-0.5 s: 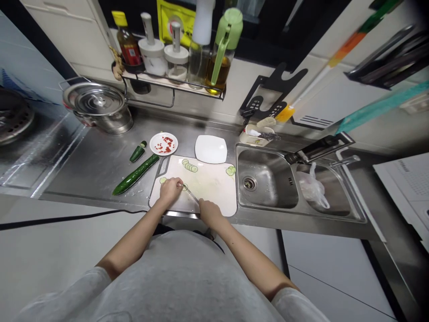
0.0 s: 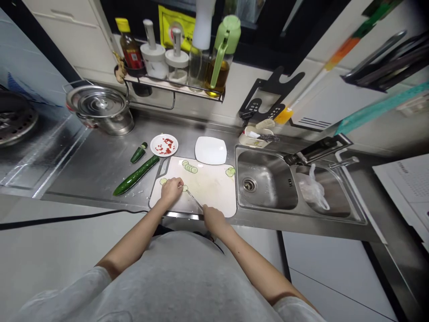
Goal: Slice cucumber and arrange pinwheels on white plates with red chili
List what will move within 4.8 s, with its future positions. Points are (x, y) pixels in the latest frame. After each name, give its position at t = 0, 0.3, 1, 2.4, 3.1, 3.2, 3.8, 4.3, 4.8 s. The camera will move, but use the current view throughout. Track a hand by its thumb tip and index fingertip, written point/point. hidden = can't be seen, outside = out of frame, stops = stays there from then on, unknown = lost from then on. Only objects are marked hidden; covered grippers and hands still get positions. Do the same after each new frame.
kitchen knife: (197, 202) (199, 204) (199, 204) (212, 196) (198, 200) (197, 200) (194, 199) stops
cucumber slice: (185, 189) (185, 189) (164, 181) stops
cucumber slice: hidden hidden hidden (193, 174) (185, 188) stops
left hand: (179, 187)/(182, 186) (179, 188)/(182, 187) (161, 181)/(162, 179) (191, 174)/(192, 172) (180, 186)/(183, 185) stops

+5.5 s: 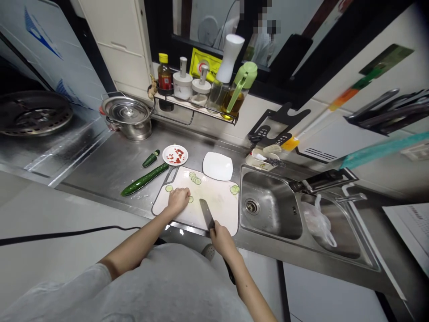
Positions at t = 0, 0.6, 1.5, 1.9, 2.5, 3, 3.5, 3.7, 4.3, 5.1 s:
kitchen knife: (208, 216) (208, 211) (211, 208) (213, 209) (212, 210) (210, 209) (203, 213) (200, 211) (198, 210) (197, 208)
cucumber slice: (190, 199) (171, 190) stops
cucumber slice: hidden hidden (199, 182) (199, 182) (198, 182) (194, 192) (189, 198) stops
left hand: (187, 196)/(189, 197) (171, 188)/(171, 187) (183, 184)/(185, 182) (198, 181)/(199, 179) (197, 181)/(198, 181) (192, 191)/(192, 190) (184, 198)/(187, 195) stops
right hand: (213, 229)/(212, 228) (214, 224)/(212, 224) (216, 220)/(214, 220) (218, 222)/(216, 222) (218, 223)/(216, 222) (217, 223)/(215, 221) (210, 227)/(208, 224) (208, 226)/(206, 223) (208, 225)/(204, 220) (207, 222)/(203, 217)

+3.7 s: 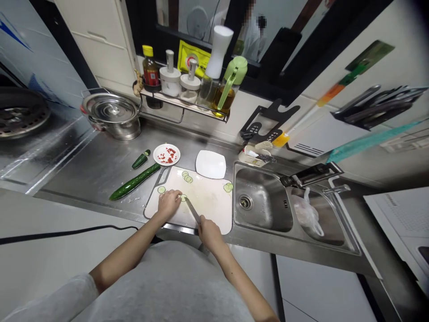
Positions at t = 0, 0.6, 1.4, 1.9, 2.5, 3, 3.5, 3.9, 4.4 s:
kitchen knife: (194, 211) (192, 210) (191, 208) (196, 214) (204, 210) (208, 207) stops
cucumber slice: (184, 198) (184, 198) (184, 198) (185, 198) (169, 191) (165, 189) stops
left hand: (179, 198)/(182, 195) (180, 197)/(182, 195) (180, 197)/(183, 195) (182, 196)/(183, 195) (167, 189)/(168, 188) (161, 188)/(163, 187) (184, 180)/(185, 177) (189, 178)/(192, 177) unknown
right hand: (202, 226)/(200, 223) (202, 224)/(198, 219) (202, 221)/(197, 217) (207, 228)/(203, 224) (211, 222)/(208, 220) unknown

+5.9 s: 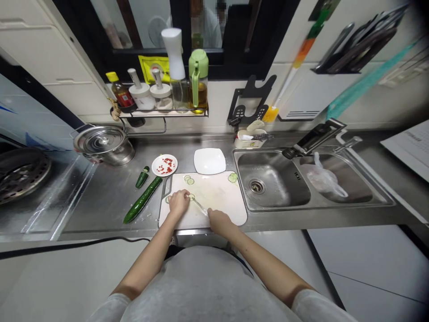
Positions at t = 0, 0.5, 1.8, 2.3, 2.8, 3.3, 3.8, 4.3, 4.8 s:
kitchen knife: (202, 207) (200, 207) (208, 209) (214, 208) (215, 208) (216, 202) (216, 203) (208, 210) (206, 210)
cucumber slice: (192, 197) (191, 197) (193, 198) (185, 199) (172, 198) stops
cucumber slice: (190, 181) (190, 181) (190, 181) (190, 181) (190, 181) (190, 181) (191, 182) (195, 200) (196, 201)
left hand: (187, 197)/(189, 195) (187, 197)/(189, 195) (189, 196)/(190, 196) (184, 198)/(185, 197) (167, 198)/(169, 196) (189, 183)/(192, 178) (191, 182)/(191, 182) (191, 200)/(192, 196) (191, 200)/(193, 196)
right hand: (215, 219)/(210, 216) (211, 218)/(207, 214) (219, 221)/(216, 219) (223, 219)/(221, 218) (223, 219)/(221, 217) (225, 213)/(223, 211) (225, 214)/(223, 212) (218, 221)/(216, 216) (218, 222)/(214, 218)

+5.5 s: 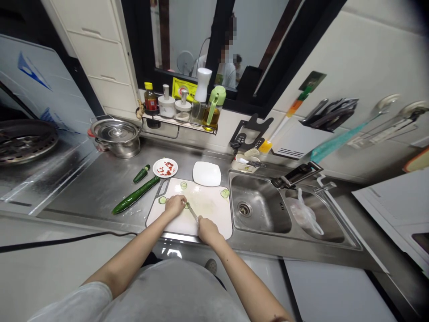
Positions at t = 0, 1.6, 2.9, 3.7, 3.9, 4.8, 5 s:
kitchen knife: (194, 215) (206, 218) (206, 218) (206, 217) (201, 217) (192, 214) (191, 214)
cucumber slice: (187, 206) (168, 201) hidden (162, 199) stops
cucumber slice: (184, 186) (184, 186) (186, 184) (186, 203) stops
left hand: (183, 204)/(186, 202) (167, 200)/(168, 199) (184, 184)/(188, 185) (183, 201)/(184, 199) stops
right hand: (203, 227)/(199, 223) (213, 230)/(210, 228) (213, 230)/(210, 229) (212, 229)/(210, 228) (209, 229)/(207, 227) (200, 230)/(196, 224) (199, 230)/(196, 224)

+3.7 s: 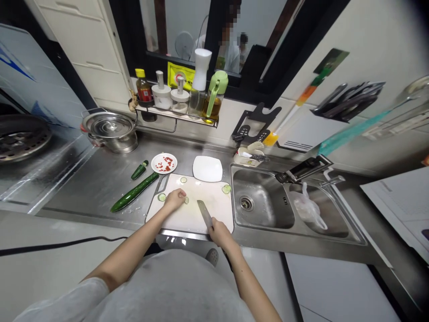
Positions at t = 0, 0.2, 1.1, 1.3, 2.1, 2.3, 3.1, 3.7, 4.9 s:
kitchen knife: (206, 215) (201, 214) (191, 212) (191, 211) (193, 213) (195, 217) (205, 213) (205, 212) (204, 208)
cucumber slice: (186, 199) (186, 201) (186, 201) (186, 201) (185, 202) (186, 201) hidden hidden (163, 196)
cucumber slice: (183, 180) (183, 180) (183, 180) (183, 180) (183, 180) (183, 180) (183, 180) (183, 180) (189, 200)
left hand: (183, 198)/(184, 196) (180, 202)/(183, 199) (180, 200)/(183, 199) (180, 200)/(183, 199) (181, 201)/(183, 199) (183, 200)/(184, 199) (171, 196)/(174, 196) (171, 187)/(172, 184) (187, 199)/(188, 198)
right hand: (213, 227)/(210, 226) (209, 227)/(207, 224) (200, 228)/(196, 221) (199, 228)/(196, 221) (202, 229)/(198, 223) (205, 231)/(201, 226) (211, 222)/(208, 221) (212, 222)/(208, 221) (210, 220)/(207, 217)

